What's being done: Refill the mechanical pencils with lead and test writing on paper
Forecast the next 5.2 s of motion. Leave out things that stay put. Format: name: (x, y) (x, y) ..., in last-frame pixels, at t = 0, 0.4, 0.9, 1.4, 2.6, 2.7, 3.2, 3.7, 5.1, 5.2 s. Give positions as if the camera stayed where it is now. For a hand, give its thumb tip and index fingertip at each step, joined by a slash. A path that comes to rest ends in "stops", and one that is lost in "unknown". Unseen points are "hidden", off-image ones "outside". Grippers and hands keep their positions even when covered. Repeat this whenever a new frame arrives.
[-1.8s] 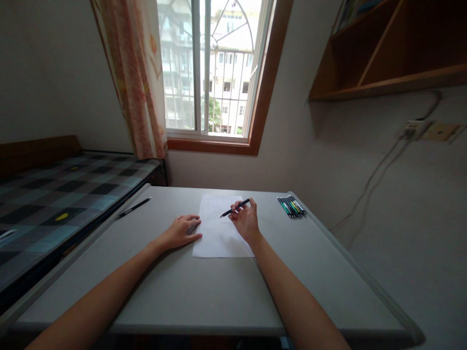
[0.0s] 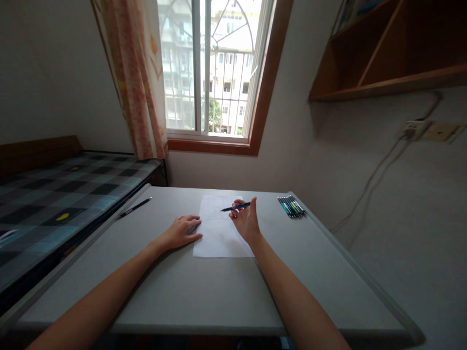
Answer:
blue mechanical pencil: (236, 207) (234, 213) (229, 217) stops
white sheet of paper: (223, 226) (231, 229) stops
right hand: (250, 198)/(239, 203) (243, 199)/(229, 209) (219, 216)/(217, 217) (221, 218)/(221, 222) stops

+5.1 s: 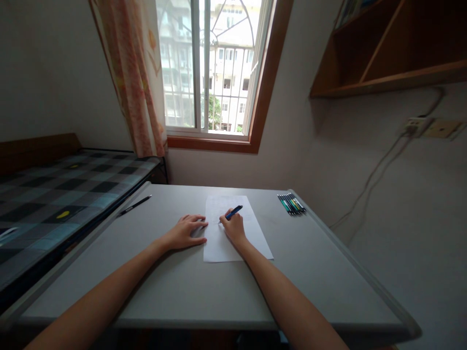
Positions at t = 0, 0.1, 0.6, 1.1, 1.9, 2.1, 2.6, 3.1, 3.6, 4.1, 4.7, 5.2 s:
blue mechanical pencil: (231, 214) (231, 215) (232, 214) (232, 214) (233, 214) (235, 213) (246, 207) (243, 203) (240, 201) (239, 201) (238, 204) (229, 205)
white sheet of paper: (232, 227) (232, 227) (232, 227) (232, 227) (232, 227) (232, 227) (222, 226) stops
right hand: (224, 216)/(223, 219) (223, 217)/(223, 220) (225, 215)/(224, 218) (225, 216)/(225, 219) (227, 216)/(227, 219) (226, 213)/(227, 216) (245, 200)/(241, 200) (236, 200)/(238, 195) (242, 199)/(235, 199) (240, 200)/(234, 200) (231, 204)/(230, 202) (224, 210)/(224, 204)

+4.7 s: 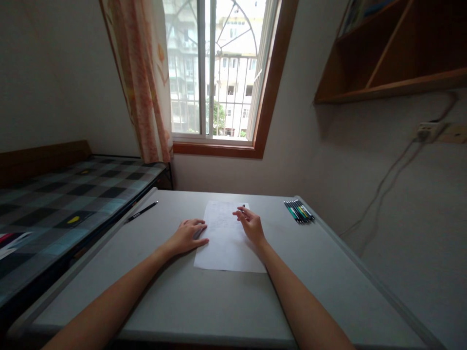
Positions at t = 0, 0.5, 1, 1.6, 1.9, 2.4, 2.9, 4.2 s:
white sheet of paper: (228, 234) (228, 234) (225, 230) (224, 231) (223, 229) (224, 229) (224, 229) (214, 222)
left hand: (208, 241)/(209, 227) (208, 240)/(209, 227) (205, 232)/(210, 227) (207, 236)/(211, 231) (206, 234)/(209, 229) stops
right hand: (238, 211)/(237, 209) (230, 218)/(230, 211) (231, 220)/(231, 212) stops

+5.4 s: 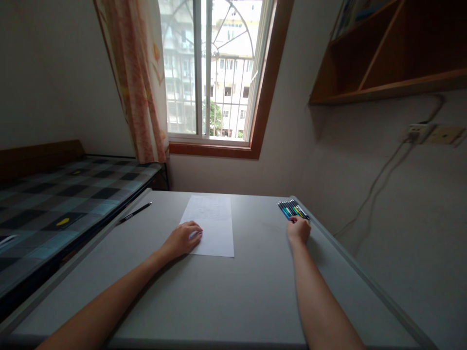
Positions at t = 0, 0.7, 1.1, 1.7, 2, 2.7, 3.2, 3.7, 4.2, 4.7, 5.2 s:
white sheet of paper: (208, 224) (208, 224) (208, 224) (202, 221) (198, 220) (184, 217) stops
black mechanical pencil: (136, 212) (136, 212) (136, 212) (136, 212) (136, 212) (136, 212) (136, 212) (134, 214) (198, 214) (214, 218) (215, 218)
left hand: (201, 235)/(204, 234) (201, 236)/(203, 235) (201, 236)/(203, 235) (202, 235)/(206, 228) (200, 234)/(202, 231) (189, 227)/(188, 226) (156, 214)/(149, 211) (140, 216)/(138, 210) (193, 217)/(196, 212) (202, 222)/(203, 215) (199, 218)/(199, 218)
right hand: (293, 222)/(291, 218) (288, 222)/(286, 219) (284, 218)/(285, 218) (262, 216)/(259, 215) (249, 217)/(248, 218) (247, 219)/(245, 219) (247, 217)/(244, 217) (246, 218)/(244, 218) (230, 215)/(228, 213) (229, 214)/(226, 222) (232, 213)/(227, 218)

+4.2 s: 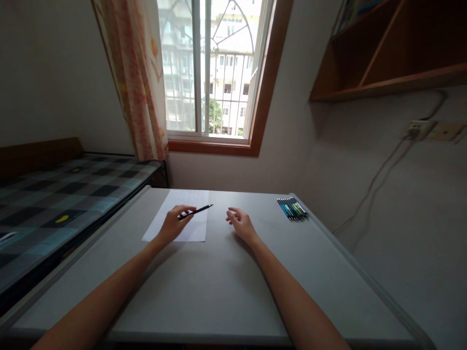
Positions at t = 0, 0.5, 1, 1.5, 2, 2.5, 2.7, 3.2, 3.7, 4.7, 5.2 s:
black mechanical pencil: (196, 211) (211, 214) stops
left hand: (191, 214)/(195, 209) (201, 219)/(201, 212) (197, 215)/(198, 215) (197, 216)/(196, 213) (196, 215)/(196, 214) (195, 214)/(196, 216) (195, 214)/(196, 217) (195, 213)/(195, 222) (195, 213)/(193, 225) (196, 215)/(195, 216) (195, 216)/(195, 213)
right hand: (229, 212)/(227, 210) (227, 211)/(224, 219) (230, 210)/(226, 215) (231, 210)/(231, 209) (231, 211)/(231, 211) (231, 210)/(231, 214) (231, 209)/(231, 216) (231, 209)/(231, 221) (232, 208)/(234, 225) (229, 212)/(229, 216) (228, 216)/(228, 213)

